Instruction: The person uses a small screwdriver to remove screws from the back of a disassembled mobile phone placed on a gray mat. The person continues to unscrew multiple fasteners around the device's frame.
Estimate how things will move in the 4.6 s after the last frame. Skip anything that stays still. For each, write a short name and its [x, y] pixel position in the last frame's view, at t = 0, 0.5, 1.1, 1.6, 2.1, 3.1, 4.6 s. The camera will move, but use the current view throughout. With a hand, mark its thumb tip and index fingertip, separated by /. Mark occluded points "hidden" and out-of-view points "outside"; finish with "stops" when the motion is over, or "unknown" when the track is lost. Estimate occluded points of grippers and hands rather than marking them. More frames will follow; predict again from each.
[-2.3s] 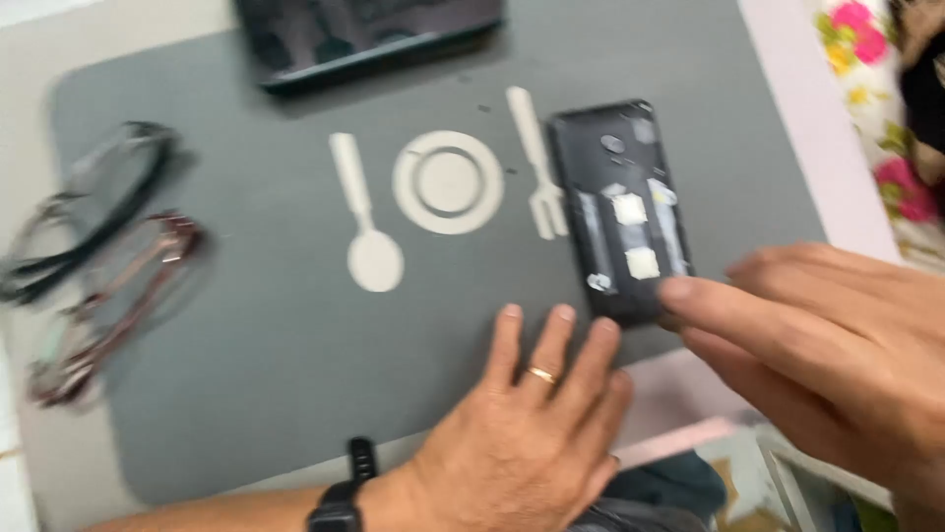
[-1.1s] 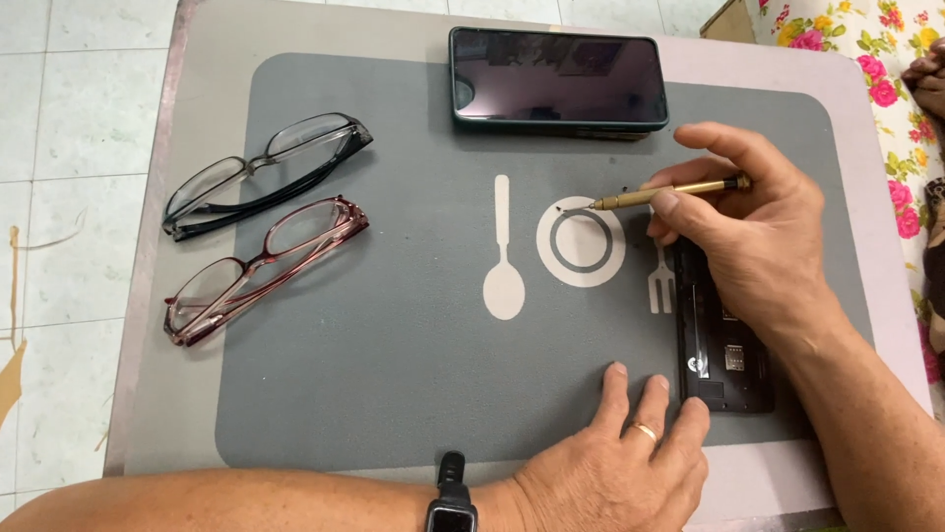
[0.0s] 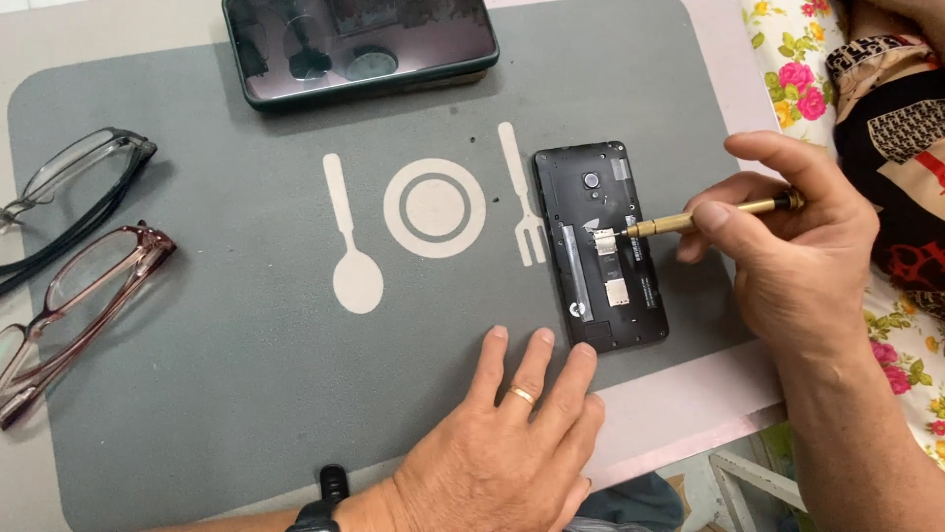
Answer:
small gold screwdriver: [706, 217] [676, 219] [673, 221] [675, 223] [675, 223] [675, 225] [576, 246]
right hand: [700, 211]/[731, 144] [676, 209]/[703, 153] [670, 214]/[695, 155] [671, 219]/[698, 158] [672, 222]/[701, 161] [670, 222]/[698, 163] [599, 239]/[540, 210]

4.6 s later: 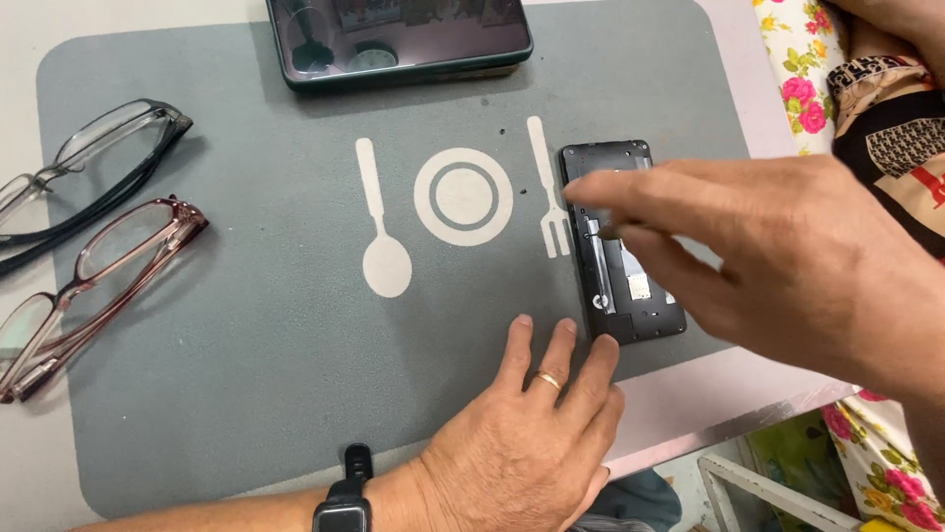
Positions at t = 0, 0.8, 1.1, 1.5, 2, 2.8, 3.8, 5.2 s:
small gold screwdriver: [613, 231] [656, 200] [662, 201] [657, 196] [613, 226] [640, 205] [641, 211] [624, 227]
right hand: [634, 224]/[579, 195] [590, 198]/[592, 113] [601, 180]/[600, 135] [610, 218]/[599, 119] [638, 183]/[600, 174] [615, 206]/[605, 165] [591, 189]/[601, 167] [631, 227]/[559, 175]

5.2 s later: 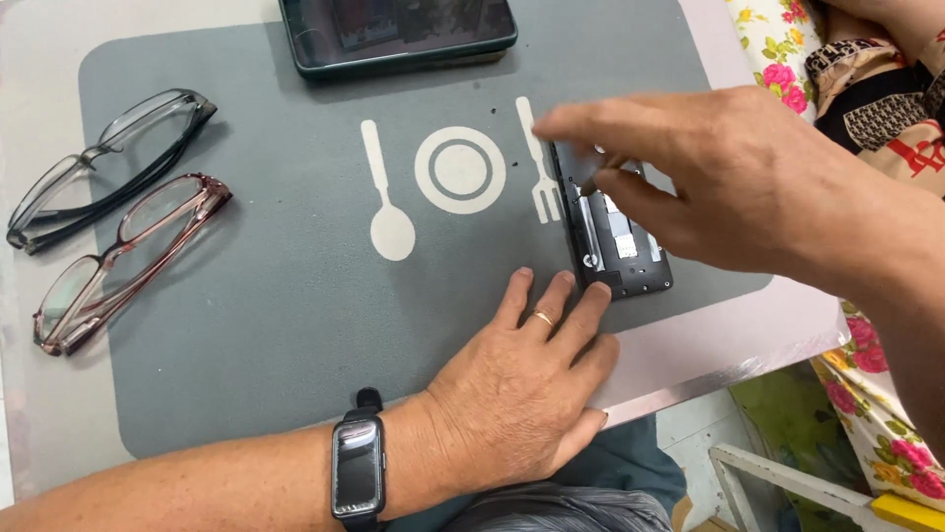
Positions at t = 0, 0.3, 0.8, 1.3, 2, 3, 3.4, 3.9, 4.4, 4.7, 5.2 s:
small gold screwdriver: [604, 171] [604, 168] [611, 162] [620, 148] [609, 168] [602, 170] [598, 179] [620, 158] stops
right hand: [611, 173]/[543, 127] [608, 173]/[547, 134] [624, 166]/[544, 117] [598, 176]/[556, 84] [638, 185]/[540, 121] [606, 160]/[569, 111] [608, 138]/[576, 121] [637, 156]/[571, 99] [621, 164]/[573, 102] [621, 151]/[579, 84] [605, 161]/[578, 130]

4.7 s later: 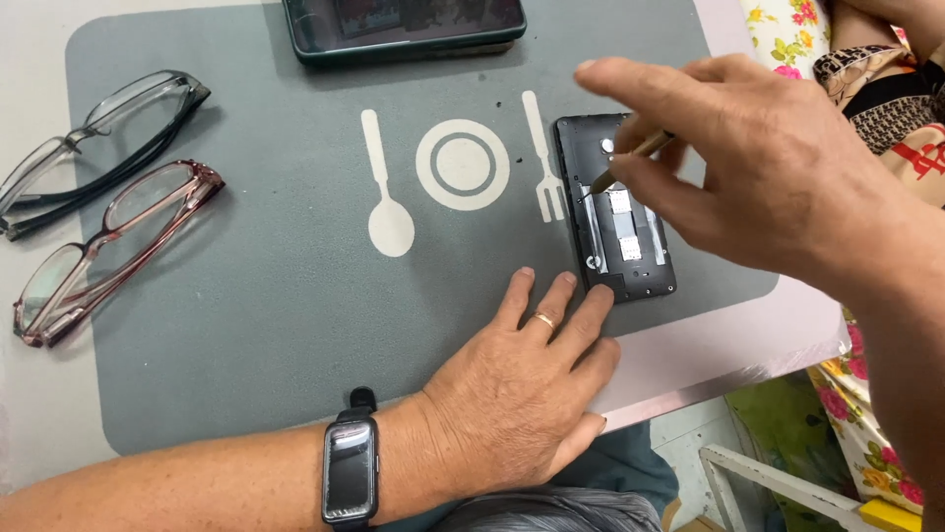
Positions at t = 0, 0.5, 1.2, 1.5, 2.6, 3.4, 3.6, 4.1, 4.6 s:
small gold screwdriver: [635, 157] [630, 161] [610, 181] [618, 176] [632, 162] hidden hidden hidden [652, 126]
left hand: [603, 426]/[600, 344] [599, 428]/[603, 344] [602, 428]/[605, 347] [601, 426]/[603, 347] [597, 422]/[607, 348] [608, 413]/[620, 342] [608, 413]/[619, 341] [604, 412]/[619, 340] [600, 424]/[608, 344]
right hand: [630, 153]/[589, 82] [612, 163]/[586, 129] [598, 154]/[592, 137] [642, 163]/[556, 116] [645, 151]/[577, 125] [648, 154]/[582, 110] [629, 130]/[611, 137] [657, 167]/[575, 131] [649, 108]/[667, 154]

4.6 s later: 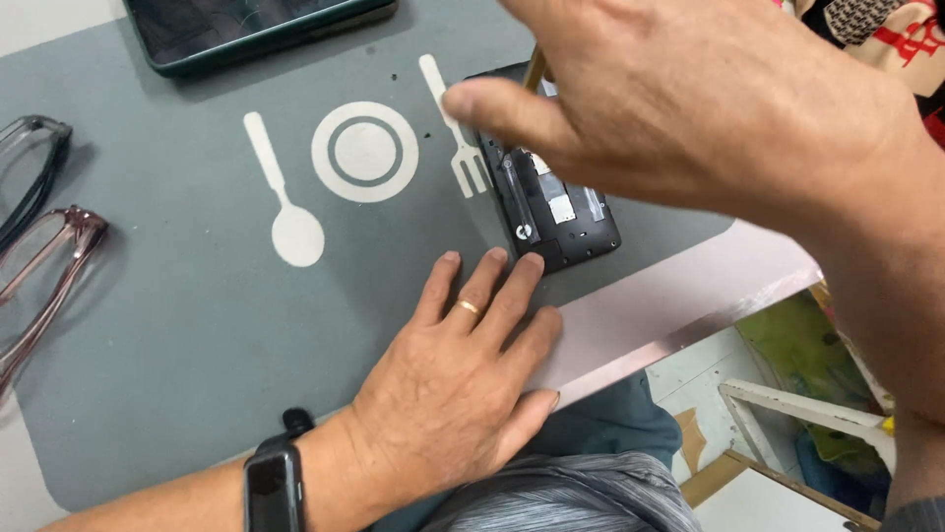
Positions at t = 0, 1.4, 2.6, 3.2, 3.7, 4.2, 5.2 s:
small gold screwdriver: [534, 71] hidden hidden hidden hidden [534, 88] [510, 123]
left hand: [551, 401]/[543, 318] [548, 403]/[545, 323] [557, 395]/[559, 324] [555, 374]/[549, 317] [550, 377]/[546, 315] [543, 374]/[529, 309] [536, 380]/[536, 304]
right hand: [529, 51]/[556, 100] [487, 114]/[464, 77] [493, 133]/[494, 148] [568, 126]/[472, 79] [544, 174]/[500, 162] [519, 83]/[547, 86] [497, 92]/[474, 48]

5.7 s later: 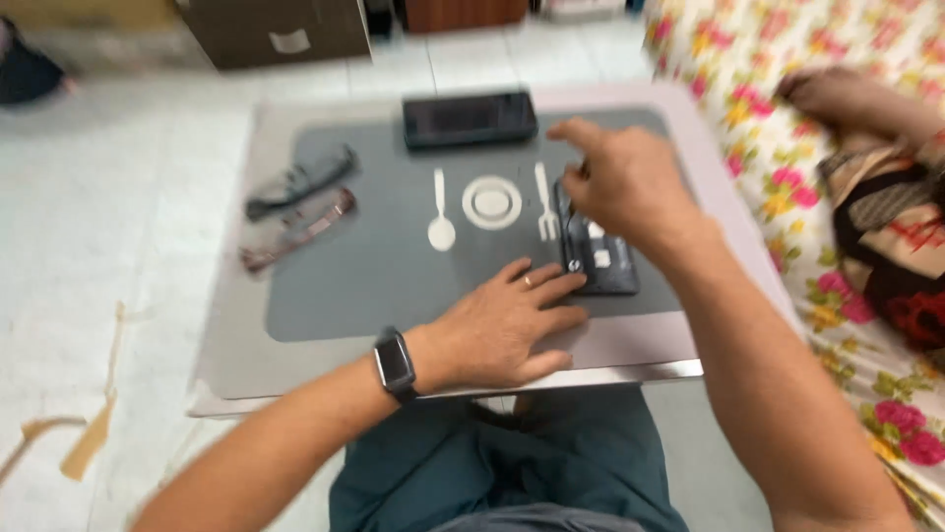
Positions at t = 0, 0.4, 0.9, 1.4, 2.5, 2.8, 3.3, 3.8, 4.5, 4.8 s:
left hand: [570, 357]/[584, 317] [589, 366]/[590, 312] [608, 402]/[603, 320] [612, 408]/[605, 320] [601, 388]/[593, 322] [586, 376]/[589, 317] [584, 371]/[583, 312] [582, 368]/[583, 315] stops
right hand: [570, 171]/[556, 136] [571, 173]/[547, 138] [574, 174]/[557, 146] [577, 170]/[566, 165] [577, 172]/[566, 152] [578, 178]/[565, 148] [586, 175]/[548, 149] [593, 169]/[559, 140] [576, 171]/[555, 142] [578, 168]/[547, 137]

